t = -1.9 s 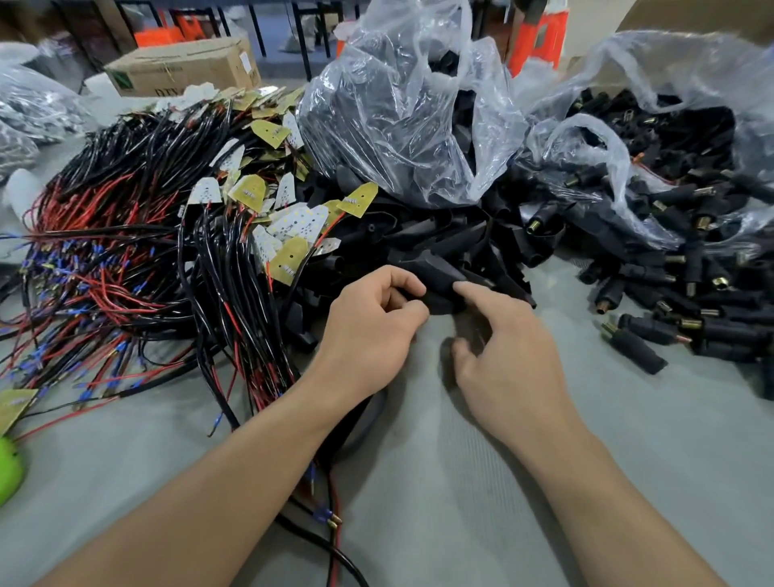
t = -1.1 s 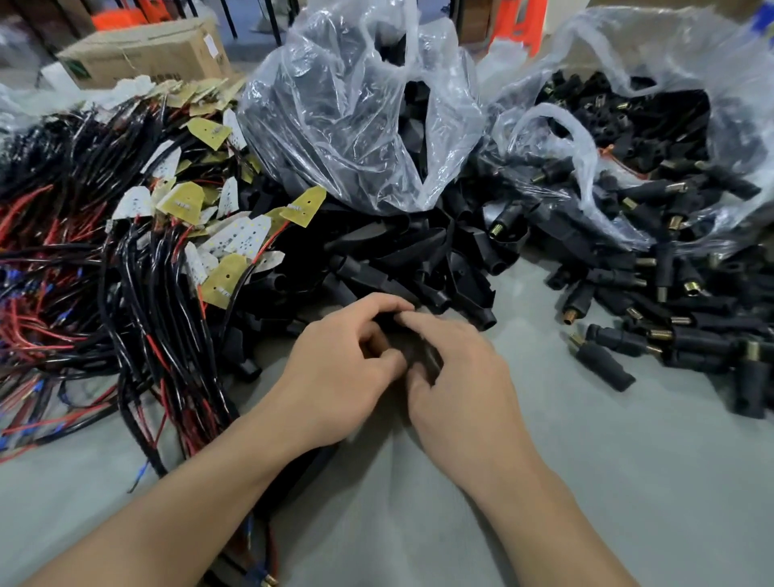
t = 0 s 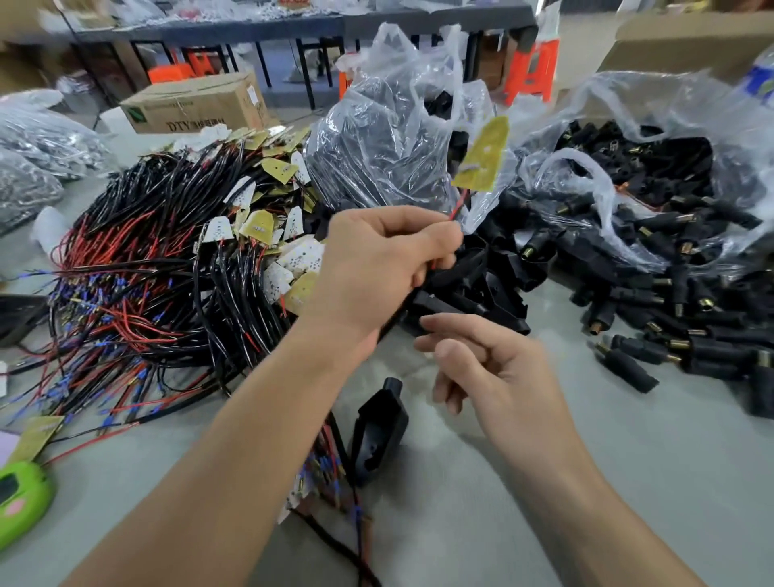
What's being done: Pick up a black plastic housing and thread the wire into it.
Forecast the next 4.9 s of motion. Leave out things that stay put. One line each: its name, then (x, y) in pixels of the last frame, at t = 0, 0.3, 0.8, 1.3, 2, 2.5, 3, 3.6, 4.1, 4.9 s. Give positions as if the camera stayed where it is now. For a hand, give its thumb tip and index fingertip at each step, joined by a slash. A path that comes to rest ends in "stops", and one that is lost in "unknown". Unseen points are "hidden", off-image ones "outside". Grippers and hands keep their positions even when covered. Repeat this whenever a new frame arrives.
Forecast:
LED board with black and red wire: (405, 303) (480, 321) (634, 280) (585, 284) (559, 381) (562, 358) (603, 310) (580, 307) (676, 287) (632, 294)
black plastic housing: (379, 430) (379, 430) (379, 430) (379, 430) (379, 430) (511, 407) (515, 397) (523, 402) (547, 430) (513, 381)
left hand: (451, 237)/(455, 239) (514, 243)/(521, 234) (542, 398)/(566, 398) (523, 412)/(526, 420) (466, 385)/(449, 379) (502, 379)/(527, 376) (501, 428)/(535, 351) (514, 410)/(533, 359) (528, 393)/(520, 357) (488, 356)/(492, 363)
right hand: (441, 345)/(424, 327) (443, 342)/(435, 357) (607, 281)/(600, 292) (566, 289)/(556, 318) (557, 327)/(542, 345) (554, 342)/(542, 314) (576, 315)/(588, 317) (549, 333)/(547, 330) (620, 298)/(610, 306) (569, 312)/(573, 320)

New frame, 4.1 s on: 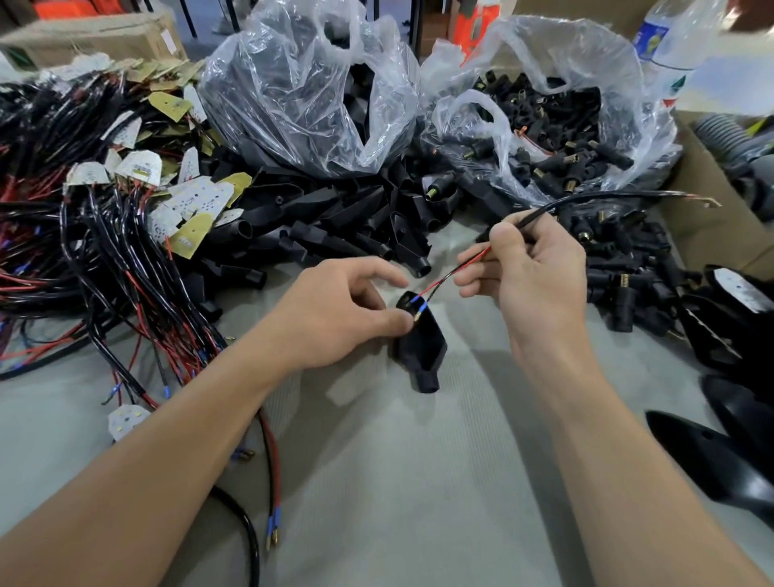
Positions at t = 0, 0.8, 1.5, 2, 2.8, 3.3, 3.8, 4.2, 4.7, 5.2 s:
LED board with black and red wire: (544, 209) (507, 218) (509, 233) (476, 244) (469, 232) (385, 216) (403, 251) (412, 278) (416, 275) (417, 292)
black plastic housing: (420, 343) (392, 303) (399, 315) (421, 323) (409, 289) (393, 256) (323, 209) (364, 227) (348, 211) (343, 241)
left hand: (416, 318)/(414, 288) (383, 288)/(389, 296) (413, 304)/(420, 280) (402, 309)/(415, 257) (401, 280)/(427, 264) (383, 254)/(409, 230) (299, 208)/(326, 198) (339, 219)/(363, 200) (328, 217)/(348, 188) (341, 238)/(358, 218)
right hand: (501, 225)/(491, 232) (456, 241)/(456, 246) (430, 262)/(429, 267) (421, 277)/(423, 275) (436, 250)/(412, 228) (404, 271)/(393, 256) (480, 291)/(472, 302) (415, 293)/(398, 270) (428, 286)/(440, 311) (426, 295)/(422, 306)

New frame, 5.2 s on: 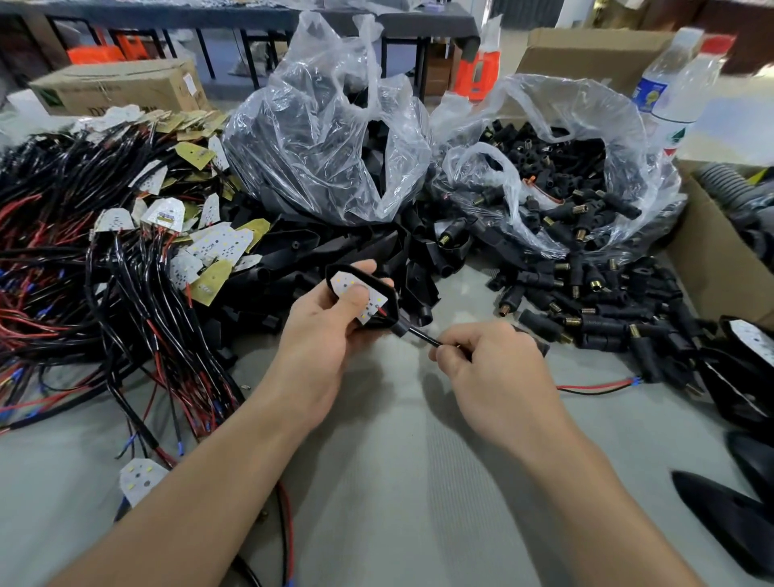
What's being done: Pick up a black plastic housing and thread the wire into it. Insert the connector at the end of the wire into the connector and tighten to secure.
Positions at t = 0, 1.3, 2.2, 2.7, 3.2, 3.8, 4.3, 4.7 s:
LED board with black and red wire: (433, 341) (397, 359) (411, 403) (395, 429) (406, 447) (408, 453) (397, 465) (391, 463)
black plastic housing: (365, 299) (451, 513) (465, 545) (458, 558) (457, 574) outside (453, 580) (452, 579)
black cylindrical connector with brass thread: hidden (532, 343) (532, 343) (501, 309) (501, 311) (484, 313) stops
left hand: (358, 286)/(375, 268) (388, 297)/(410, 308) (386, 312)/(385, 301) (404, 335)/(411, 330) (420, 350)/(429, 321) (431, 353)/(440, 349) (412, 334)/(425, 331) (409, 338)/(419, 338)
right hand: (442, 344)/(438, 355) (401, 394)/(379, 400) (415, 344)/(423, 376) (486, 321)/(489, 309) (494, 308)/(497, 301) (482, 306)/(482, 306) (483, 302)/(478, 306) (484, 300)/(481, 300)

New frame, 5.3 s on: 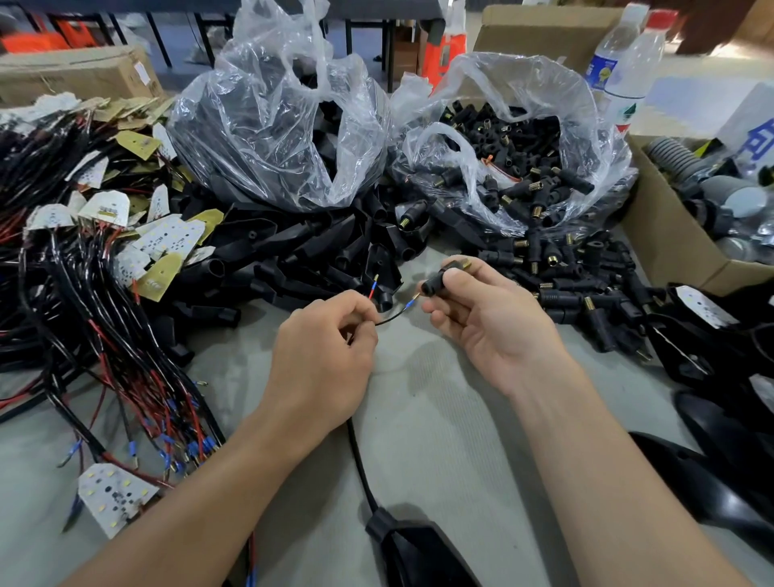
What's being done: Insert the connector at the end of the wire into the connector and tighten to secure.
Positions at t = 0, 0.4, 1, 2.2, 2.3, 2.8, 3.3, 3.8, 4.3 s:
LED board with black and red wire: (354, 445) (355, 444) (355, 443) (386, 415) (383, 416) (383, 416) (380, 413) (387, 410) (413, 397)
black plastic housing: (418, 553) (418, 551) (418, 550) (418, 545) (417, 546) (417, 545) (417, 546) (421, 540) (449, 521)
black cylindrical connector with brass thread: (440, 280) (440, 280) (432, 286) (433, 283) (432, 284) (403, 302) (419, 303) (424, 303) (435, 294)
left hand: (367, 321)/(378, 324) (369, 323)/(377, 325) (369, 322)/(377, 325) (390, 328)/(381, 334) (397, 333)/(390, 334) (401, 333)/(381, 302) (374, 295)/(381, 285) (357, 315)/(367, 287) (372, 321)/(380, 321)
right hand: (441, 275)/(444, 269) (438, 276)/(439, 270) (429, 287)/(429, 273) (424, 287)/(425, 277) (422, 287)/(423, 277) (391, 318)/(386, 303) (435, 265)/(400, 297) (444, 267)/(406, 295) (460, 264)/(422, 281)

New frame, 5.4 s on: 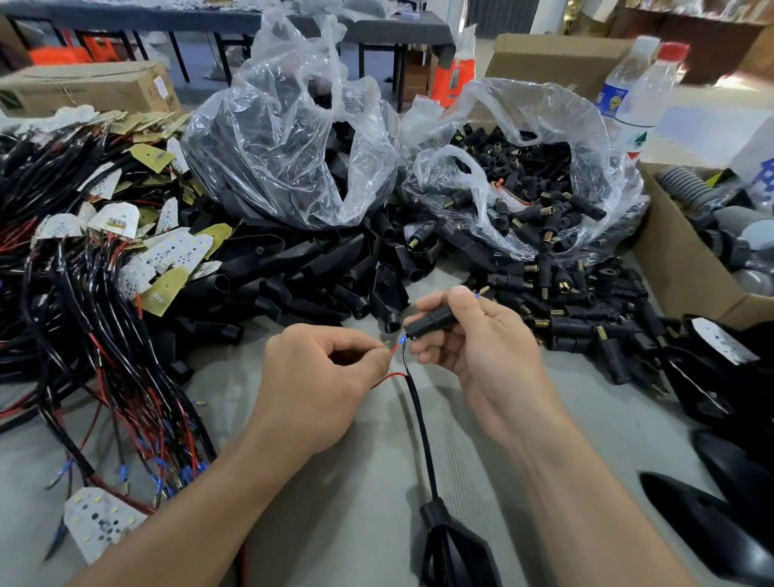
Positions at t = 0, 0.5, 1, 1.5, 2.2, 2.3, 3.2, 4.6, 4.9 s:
LED board with black and red wire: (422, 426) (408, 430) (420, 433) (415, 436) (386, 439) (382, 440) (403, 443) (409, 407) (464, 359)
black plastic housing: (456, 551) (455, 547) (459, 553) (455, 555) (454, 569) (453, 570) outside (354, 524) (346, 530)
black cylindrical connector with brass thread: (432, 321) (414, 333) (415, 334) (415, 330) (414, 334) (410, 336) (433, 361) (440, 377) (428, 397)
left hand: (383, 349)/(390, 363) (383, 341)/(388, 337) (392, 344)/(393, 342) (387, 345)/(390, 345) (406, 329)/(406, 331) (396, 336)/(403, 336) (423, 357)/(455, 378) (432, 390)/(436, 392) (410, 407)/(426, 422)
right hand: (454, 290)/(418, 309) (431, 304)/(393, 320) (437, 302)/(405, 311) (434, 303)/(407, 309) (424, 294)/(411, 323) (427, 291)/(407, 320) (475, 277)/(453, 322) (567, 271)/(538, 292) (592, 270)/(561, 293)

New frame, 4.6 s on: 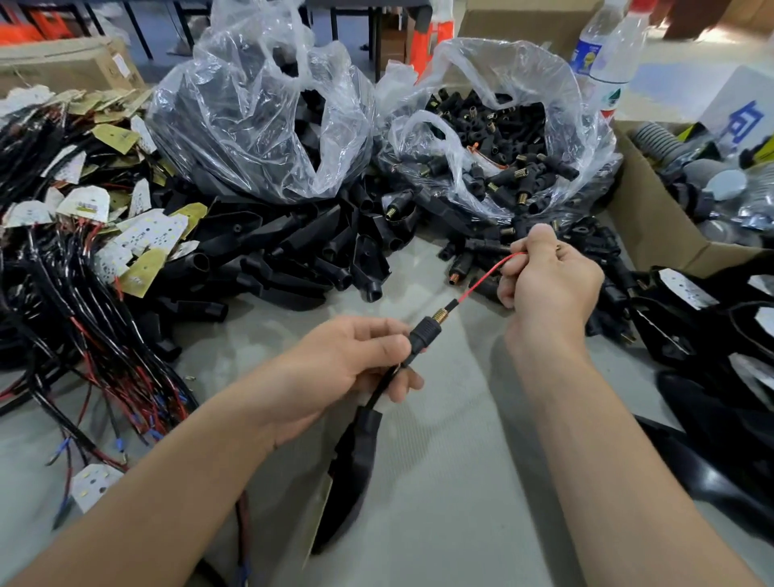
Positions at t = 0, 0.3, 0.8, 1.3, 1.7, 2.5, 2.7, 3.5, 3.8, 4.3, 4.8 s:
LED board with black and red wire: (393, 369) (442, 320) (401, 286) (442, 285) (418, 299) (422, 316) (426, 321) (419, 312) (445, 296) (452, 287) (428, 298)
black plastic housing: (346, 478) (339, 483) (314, 394) (340, 334) (340, 314) (338, 323) (335, 324) (335, 318) (352, 288) (362, 299) (349, 302)
black cylindrical connector with brass thread: (420, 338) (408, 356) (378, 304) (414, 289) (400, 302) (392, 323) (397, 323) (392, 314) (416, 293) (425, 289) (405, 298)
left hand: (412, 350)/(418, 353) (391, 366)/(407, 380) (365, 318)/(371, 325) (366, 314)/(374, 296) (352, 331)/(358, 289) (336, 338)/(361, 310) (334, 329)/(359, 307) (328, 308)/(353, 292) (324, 302)/(332, 248) (338, 285)/(342, 271) (311, 256)/(319, 281)
right hand: (540, 230)/(513, 252) (563, 228)/(534, 251) (414, 301)/(369, 278) (426, 291)/(406, 284) (413, 292)/(400, 303) (396, 314)/(385, 311) (390, 338)/(385, 317) (368, 329)/(361, 304) (393, 304)/(392, 284) (407, 300)/(402, 282) (395, 299)/(395, 297)

